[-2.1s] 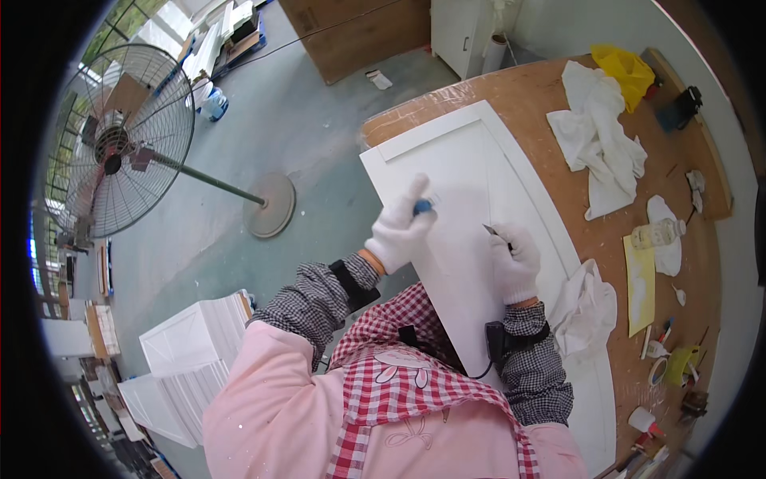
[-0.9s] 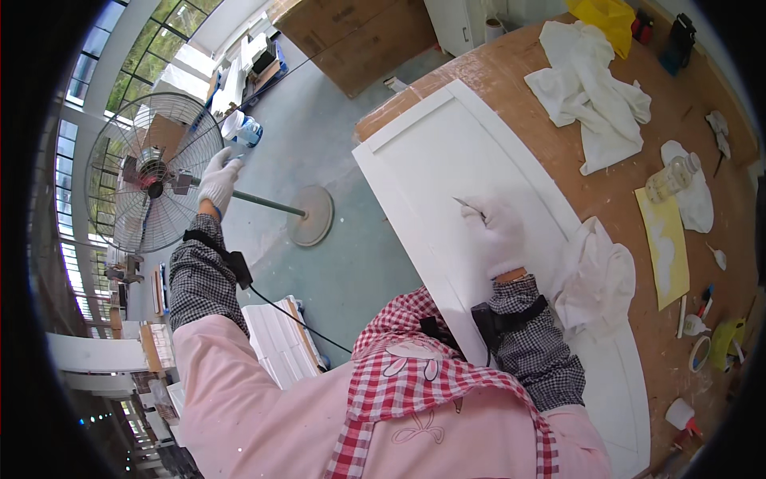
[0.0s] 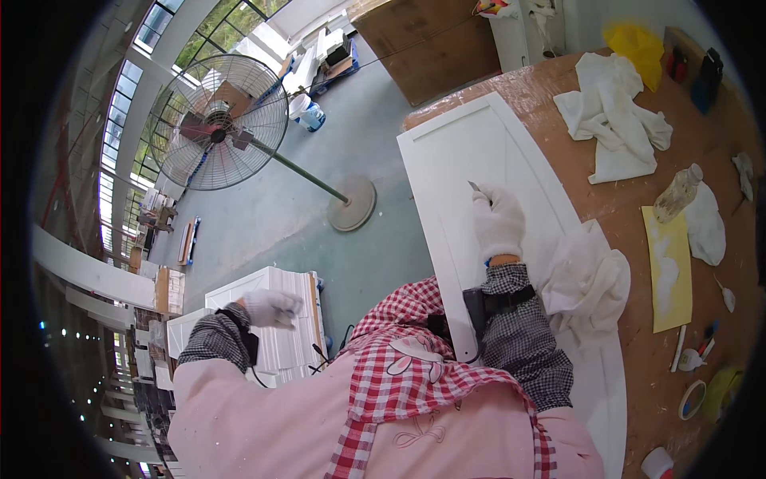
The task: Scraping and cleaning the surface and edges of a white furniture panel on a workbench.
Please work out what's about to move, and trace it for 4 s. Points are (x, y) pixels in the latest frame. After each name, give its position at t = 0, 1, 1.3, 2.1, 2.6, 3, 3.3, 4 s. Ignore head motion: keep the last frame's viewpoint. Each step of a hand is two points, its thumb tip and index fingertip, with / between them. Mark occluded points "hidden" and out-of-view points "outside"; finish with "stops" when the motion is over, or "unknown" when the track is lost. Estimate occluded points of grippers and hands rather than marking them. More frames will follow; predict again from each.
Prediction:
small metal scraper blade: (475, 187) (475, 187) (475, 198) (470, 203) hidden hidden hidden hidden
white square stool: hidden hidden hidden hidden hidden hidden (400, 407) (401, 389)
left hand: (291, 304)/(298, 304) (252, 321)/(254, 327) (238, 291)/(238, 299) (207, 203)/(204, 210) (301, 184)/(297, 187) (338, 216)/(338, 217) (345, 220)/(347, 221) (371, 150)/(377, 150)
right hand: (478, 195)/(480, 190) (480, 195)/(481, 192) (481, 204)/(481, 202) (476, 212)/(478, 205) unknown

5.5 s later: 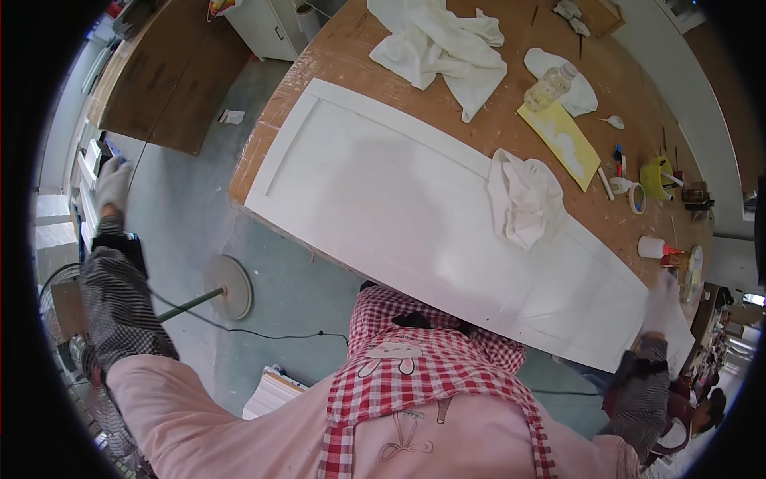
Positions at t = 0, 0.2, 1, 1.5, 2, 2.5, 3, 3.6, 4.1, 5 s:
small blue and white block: (120, 162) (312, 174) (353, 189) (361, 191) (223, 190) (236, 183) (236, 184) hidden hidden hidden
small metal scraper blade: hidden hidden (525, 190) (488, 180) (423, 210) (426, 218) (424, 218) (423, 217) (419, 226) (413, 229)
long white furniture panel: (461, 234) (461, 234) (483, 231) (474, 223) stops
left hand: (113, 172)/(111, 167) (313, 175)/(305, 156) (361, 190)/(341, 172) (369, 196)/(344, 175) (231, 192)/(222, 185) (241, 186)/(235, 177) (241, 188)/(237, 180) (238, 192)/(233, 184) (273, 115)/(268, 110) (298, 68)/(290, 63)
right hand: (650, 287)/(652, 282) (520, 250)/(518, 237) (518, 186)/(506, 185) (478, 185)/(469, 190) (412, 213)/(411, 210) (413, 219)/(416, 219) (412, 224)/(412, 215) (413, 223)/(412, 214) (409, 232)/(409, 223) (409, 233)/(407, 224)

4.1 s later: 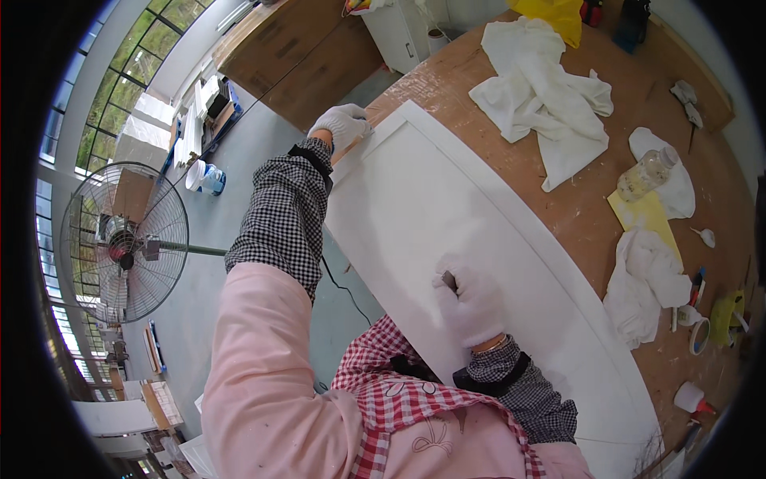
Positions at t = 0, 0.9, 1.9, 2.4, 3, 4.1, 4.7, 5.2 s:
small blue and white block: hidden hidden (382, 102) (390, 106) (393, 113) (431, 215) (474, 245) (454, 259)
small metal scraper blade: (450, 281) (439, 282) (437, 280) (436, 280) (436, 279) (465, 268) (482, 259) (463, 265)
left hand: (363, 125)/(362, 118) (398, 87)/(393, 80) (382, 107)/(383, 98) (393, 112)/(393, 102) (396, 115)/(394, 107) (425, 202)/(435, 190) (481, 213)/(477, 172) (620, 309)/(644, 262)
right hand: (436, 284)/(441, 275) (432, 284)/(435, 274) (432, 282)/(435, 274) (434, 280)/(440, 279) (430, 283)/(433, 272) (445, 269)/(452, 248) (460, 254)/(463, 250) (409, 288)/(425, 274)

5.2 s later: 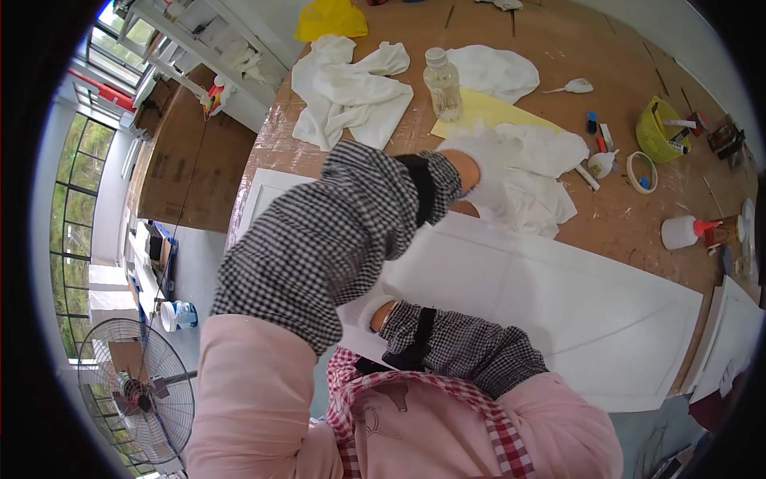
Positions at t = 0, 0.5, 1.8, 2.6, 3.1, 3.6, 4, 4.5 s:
small blue and white block: (329, 263) (322, 282) (330, 287) (325, 293) (327, 287) (346, 283) (328, 302) (330, 257)
small metal scraper blade: (339, 264) (328, 276) (339, 285) (334, 292) (337, 285) (339, 276) (341, 268) (343, 259)
crumpled white rag: (533, 174) (340, 124) (259, 181) (239, 182) (251, 189) (370, 229) (517, 189) (517, 189)
left hand: (502, 213)/(508, 158) (289, 139)/(294, 124) (261, 171)/(254, 175) (252, 171)/(243, 175) (268, 177)/(260, 177) (349, 199)/(350, 193) (393, 179)/(414, 166) (334, 190)/(337, 190)
right hand: (311, 303)/(324, 287) (316, 292)/(326, 277) (321, 300)/(326, 287) (319, 306)/(325, 290) (321, 301)/(328, 288) (331, 296)/(335, 268) (320, 314)/(317, 285) (324, 270)/(332, 247)

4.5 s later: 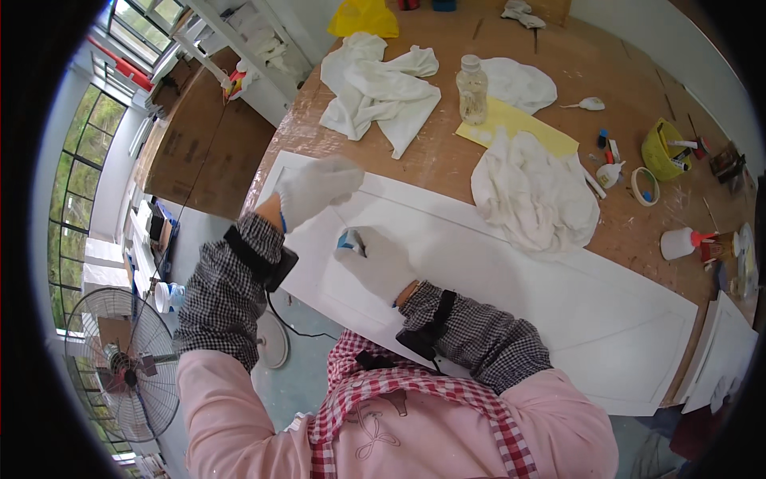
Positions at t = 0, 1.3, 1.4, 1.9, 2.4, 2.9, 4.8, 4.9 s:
small blue and white block: (347, 241) hidden hidden hidden (342, 252) (343, 245) (376, 222) (376, 221)
small metal scraper blade: (360, 244) hidden hidden hidden hidden hidden (281, 173) (282, 172)
crumpled white rag: (535, 192) (696, 159) (666, 150) (603, 203) stops
left hand: (361, 173)/(362, 175) (680, 123)/(664, 99) (663, 120)/(646, 99) (582, 211)/(600, 198) (521, 112)/(536, 97) (335, 259)/(345, 247) (278, 179)/(277, 177) (279, 178)/(278, 175)

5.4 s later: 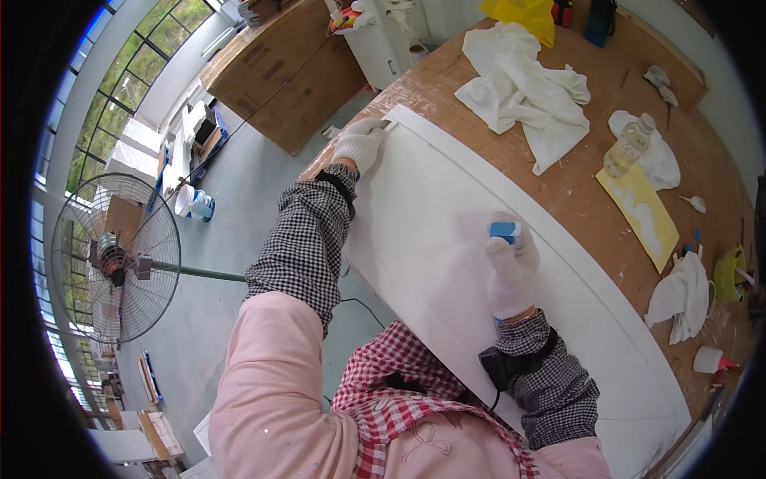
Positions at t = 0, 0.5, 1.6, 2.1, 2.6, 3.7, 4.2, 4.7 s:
small blue and white block: (505, 232) (505, 232) (499, 228) (493, 230) (436, 268) (664, 308) (649, 302) (649, 302)
small metal scraper blade: (389, 123) (391, 124) (393, 126) (394, 126) (425, 148) (483, 192) (494, 204) (486, 197)
left hand: (385, 135)/(388, 130) (386, 129)/(386, 123) (388, 129)/(390, 122) (391, 130)/(392, 124) (420, 155)/(415, 149) (488, 197)/(480, 189) (505, 211)/(499, 202) (489, 208)/(485, 201)
right hand: (490, 238)/(493, 221) (492, 238)/(495, 220) (484, 235)/(488, 219) (478, 238)/(482, 224) (425, 286)/(432, 264) (656, 306)/(662, 298) (640, 303)/(647, 290) (641, 304)/(647, 291)

